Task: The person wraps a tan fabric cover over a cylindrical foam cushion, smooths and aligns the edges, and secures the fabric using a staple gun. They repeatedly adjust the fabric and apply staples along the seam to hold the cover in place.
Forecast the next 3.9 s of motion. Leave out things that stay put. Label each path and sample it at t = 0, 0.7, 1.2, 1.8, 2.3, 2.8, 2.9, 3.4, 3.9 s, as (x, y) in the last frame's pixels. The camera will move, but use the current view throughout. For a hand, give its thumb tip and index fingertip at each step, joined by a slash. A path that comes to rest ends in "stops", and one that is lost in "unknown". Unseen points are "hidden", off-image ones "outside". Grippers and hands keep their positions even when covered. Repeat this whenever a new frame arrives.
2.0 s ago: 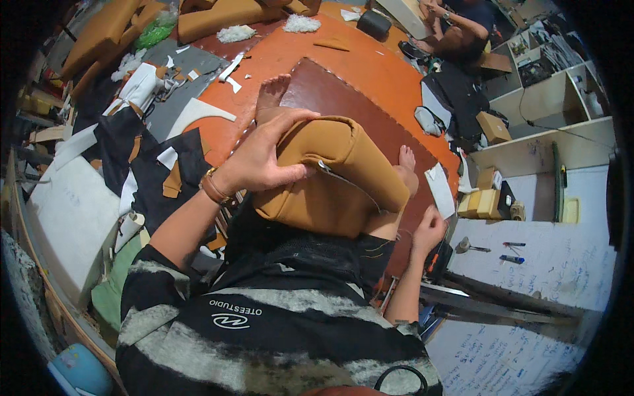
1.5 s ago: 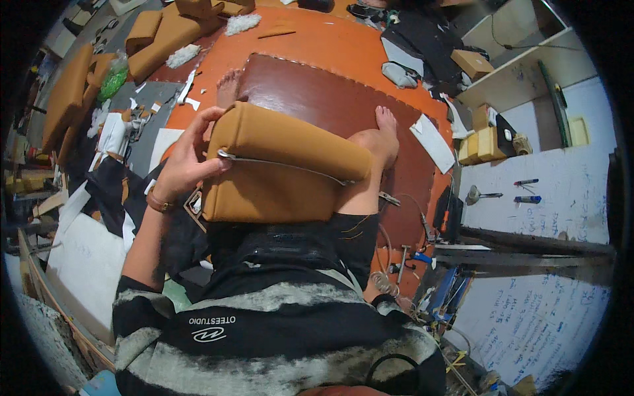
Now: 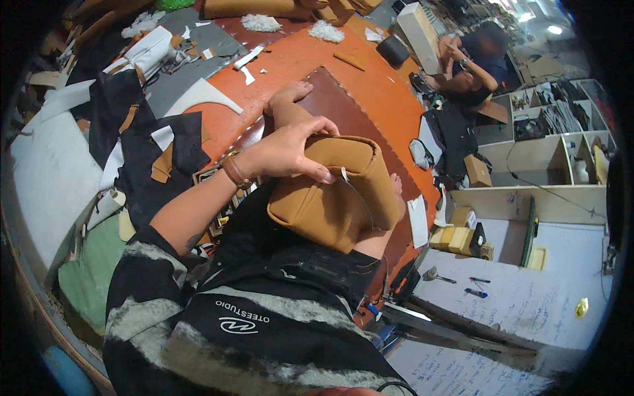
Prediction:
tan fabric-covered cushion: (332, 192) (344, 197) (342, 196) (340, 201) (343, 202) (345, 203) (346, 203) (371, 218) (432, 280)
yellow pneumatic staple gun: hidden (374, 298) (408, 271) (387, 241) (381, 240) (379, 234) (393, 242) (361, 274) hidden
left hand: (329, 180)/(334, 140) (310, 169)/(322, 134) (314, 176)/(328, 133) (344, 197)/(350, 150) (346, 195)/(355, 154) (346, 195)/(355, 155) (345, 193)/(356, 153) (345, 228)/(361, 161) (415, 276)/(425, 221)
right hand: (368, 308)/(363, 311) (366, 302)/(378, 300) (399, 279)/(408, 258) (372, 262)/(372, 232) (377, 265)/(380, 233) (368, 258)/(372, 226) (378, 267)/(383, 235) (353, 281)/(361, 269) (396, 254)/(388, 247)

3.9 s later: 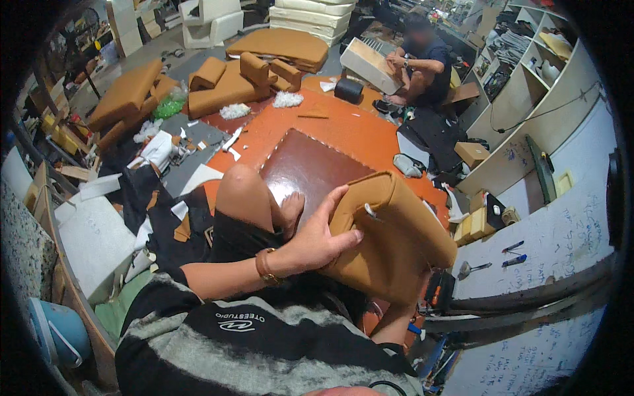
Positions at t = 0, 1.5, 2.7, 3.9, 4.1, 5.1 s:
tan fabric-covered cushion: (388, 238) (322, 196) (325, 208) (315, 168) (313, 185) (334, 190)
large metal scissors: (383, 265) (383, 265) (383, 265) (376, 271) (378, 275) (360, 270)
left hand: (359, 236)/(350, 186) (284, 206)/(274, 189) (281, 201)/(271, 170) (310, 133)/(303, 125) (285, 153)/(294, 163) (322, 249)/(332, 229)
right hand: (408, 261)/(401, 259) (338, 216)/(346, 202) (312, 317)/(296, 304) (350, 258)/(361, 260) (362, 272)/(367, 273) (353, 306)/(348, 280)

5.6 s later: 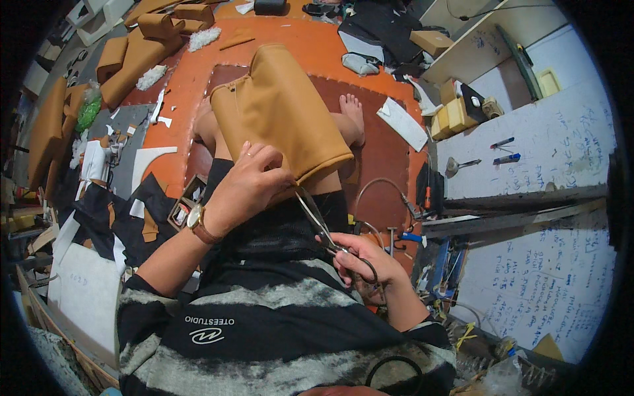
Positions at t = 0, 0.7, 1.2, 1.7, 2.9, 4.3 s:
large metal scissors: (329, 241) (326, 232) (322, 231) (329, 232) (322, 230) (319, 215)
left hand: (288, 191)/(287, 182) (282, 201)/(284, 192) (281, 199)/(283, 191) (287, 191)/(286, 182) (282, 201)/(286, 195) (285, 205)/(285, 197)
right hand: (333, 255)/(316, 240) (328, 247)/(314, 234) (322, 239)/(319, 241) (336, 241)/(321, 249) (311, 242)/(321, 247) (307, 230)/(318, 237)

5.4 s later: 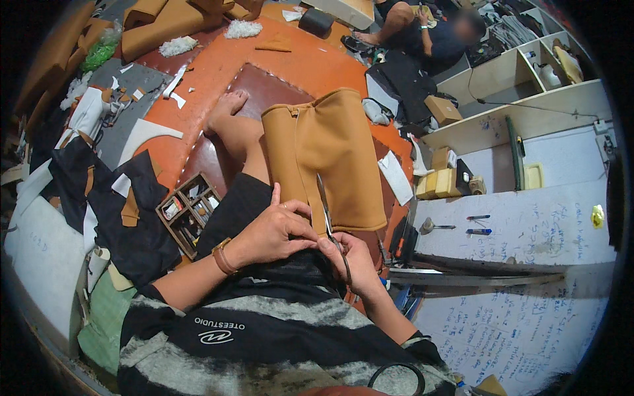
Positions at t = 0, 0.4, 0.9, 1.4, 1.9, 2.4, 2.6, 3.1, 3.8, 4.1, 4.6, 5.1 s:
tan fabric-covered cushion: (323, 163) (323, 164) (331, 164) (342, 147) (335, 170) (328, 157) (326, 156) (327, 155) (321, 155) stops
large metal scissors: (332, 235) (344, 246) (395, 104) (416, 184) (382, 214) (386, 204) (387, 201) (385, 192) (374, 196) stops
left hand: (310, 248)/(315, 242) (311, 235)/(307, 230) (316, 199)/(299, 175) (310, 123)/(350, 93) (341, 158)/(357, 148) (364, 175)/(371, 175) (370, 169)/(374, 170) (365, 177)/(374, 172) (371, 181)/(374, 177) (324, 218)/(326, 188) (326, 211)/(336, 176) (343, 198)/(347, 186)
right hand: (318, 240)/(319, 245) (343, 269)/(348, 263) (375, 106)/(374, 105) (390, 187)/(395, 173) (367, 226)/(379, 214) (380, 224)/(396, 211) (383, 222)/(398, 206) (391, 211)/(399, 193) (371, 214)/(386, 194) (371, 218)/(385, 203) (375, 218)/(389, 203) (375, 216)/(390, 202)

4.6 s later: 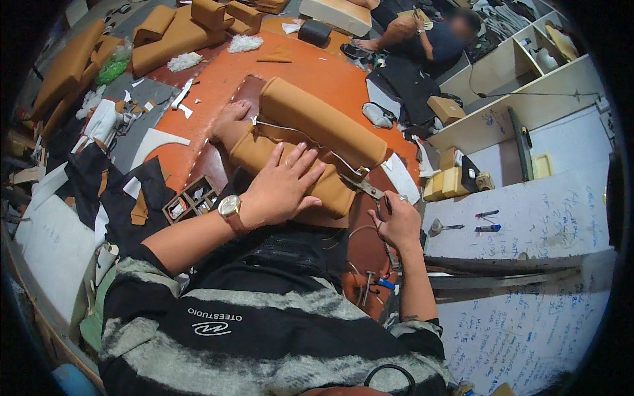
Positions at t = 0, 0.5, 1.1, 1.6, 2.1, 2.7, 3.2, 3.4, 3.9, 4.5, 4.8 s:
large metal scissors: (369, 189) (371, 191) (375, 192) (376, 195) (377, 199) (360, 189) (360, 190) (358, 189) (352, 186) (344, 181) (341, 176)
left hand: (316, 204)/(324, 169) (332, 190)/(336, 178) (357, 168)/(366, 159) (352, 171)/(360, 166) (352, 172)/(358, 172) (351, 174)/(355, 173) (353, 184)/(355, 175) (356, 179)/(358, 171) (355, 173)/(358, 170) (308, 143)/(306, 131) (280, 130)/(284, 122)
right hand: (371, 214)/(385, 198) (372, 212)/(386, 196) (373, 211)/(388, 195) (372, 217)/(386, 204) (375, 223)/(389, 203) (356, 212)/(372, 193) (349, 208)/(368, 196) (348, 211)/(369, 201) (341, 209)/(362, 201) (334, 206)/(357, 192) (335, 203)/(357, 189)

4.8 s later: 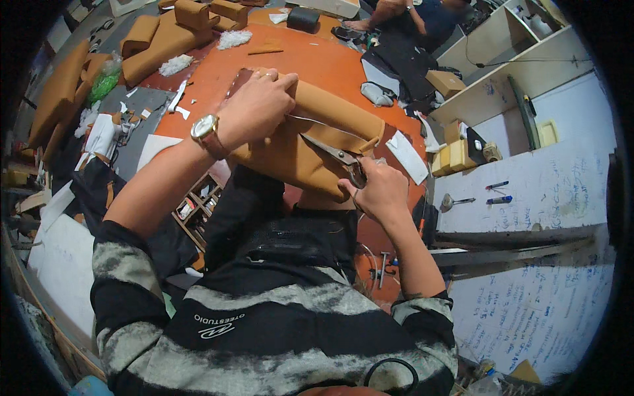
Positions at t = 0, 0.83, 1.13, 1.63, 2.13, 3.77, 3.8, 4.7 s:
tan fabric-covered cushion: (305, 137) (305, 137) (305, 136) (306, 137) (305, 137) (305, 160) stops
large metal scissors: (344, 157) (339, 153) (341, 155) (333, 149) (328, 148) (379, 218) (379, 218) hidden
left hand: (277, 118)/(279, 109) (279, 116)/(280, 113) (278, 114)/(281, 111) (279, 113)/(278, 112) (278, 113)/(280, 110) (296, 194)/(302, 164) (298, 193)/(303, 166) (309, 176)/(308, 166)
right hand: (340, 185)/(361, 169) (334, 183)/(355, 154) (336, 186)/(355, 158) (327, 180)/(347, 152) (325, 180)/(344, 154) (339, 188)/(345, 164) stops

